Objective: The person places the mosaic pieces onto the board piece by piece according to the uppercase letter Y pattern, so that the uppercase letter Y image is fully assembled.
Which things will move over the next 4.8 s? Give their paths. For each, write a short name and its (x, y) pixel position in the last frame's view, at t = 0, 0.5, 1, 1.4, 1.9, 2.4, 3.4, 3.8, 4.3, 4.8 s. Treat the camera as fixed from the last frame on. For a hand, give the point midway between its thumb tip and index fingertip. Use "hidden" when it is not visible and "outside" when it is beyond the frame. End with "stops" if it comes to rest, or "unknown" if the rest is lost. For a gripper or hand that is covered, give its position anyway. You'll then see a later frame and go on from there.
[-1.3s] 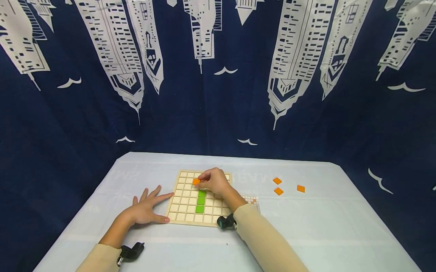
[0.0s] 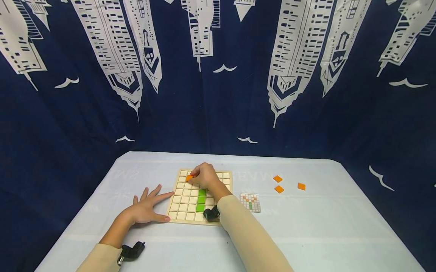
right hand: (194, 179) (194, 179) (194, 179) (197, 177) (204, 174) (217, 175) (258, 183) (276, 185) (296, 184) (303, 184)

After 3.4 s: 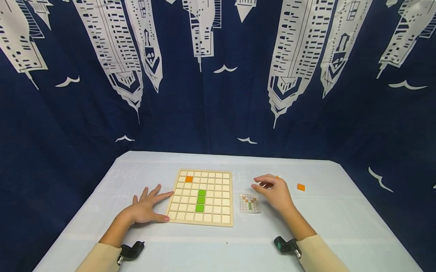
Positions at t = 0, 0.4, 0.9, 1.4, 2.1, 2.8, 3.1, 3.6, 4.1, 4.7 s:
orange square mosaic tile: (301, 187) (301, 187) (301, 187) (301, 187) (301, 187) (301, 187) (301, 187) (299, 189) (292, 192) (278, 194)
right hand: (258, 183) (275, 186) (295, 185) (302, 184) (305, 188) (306, 188) (306, 189) (303, 191) (297, 194) (282, 195)

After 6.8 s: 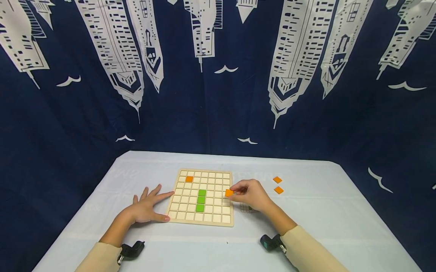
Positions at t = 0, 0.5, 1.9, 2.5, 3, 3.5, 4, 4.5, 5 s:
orange square mosaic tile: (229, 193) (217, 189) (197, 184) stops
right hand: (234, 195) (222, 191) (201, 185) (200, 187) (200, 186) (210, 182) (225, 183) (246, 185) (264, 185)

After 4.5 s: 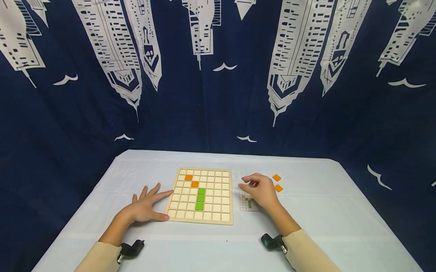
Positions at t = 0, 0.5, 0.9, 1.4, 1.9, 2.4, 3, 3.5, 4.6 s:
right hand: (245, 183) (264, 184) (275, 183) (281, 186) (283, 189) (283, 190) (283, 190) (284, 191) (276, 193)

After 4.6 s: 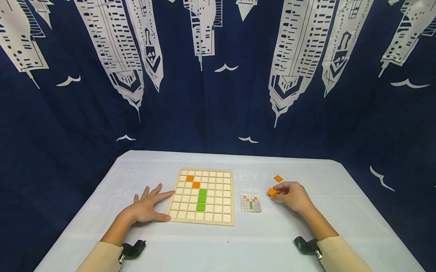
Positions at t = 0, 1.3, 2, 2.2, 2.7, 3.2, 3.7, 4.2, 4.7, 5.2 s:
orange square mosaic tile: (272, 192) (250, 194) (238, 194) (234, 194) (225, 191) (220, 187) (215, 187) stops
right hand: (277, 194) (256, 196) (244, 196) (240, 195) (230, 193) (224, 190) (220, 188) (218, 187) stops

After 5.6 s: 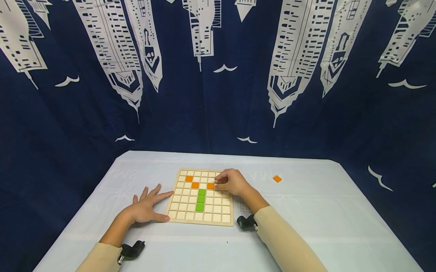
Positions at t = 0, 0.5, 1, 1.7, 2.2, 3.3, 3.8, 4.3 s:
right hand: (219, 184) (230, 182) (242, 183) (260, 181) (273, 176) (281, 178) stops

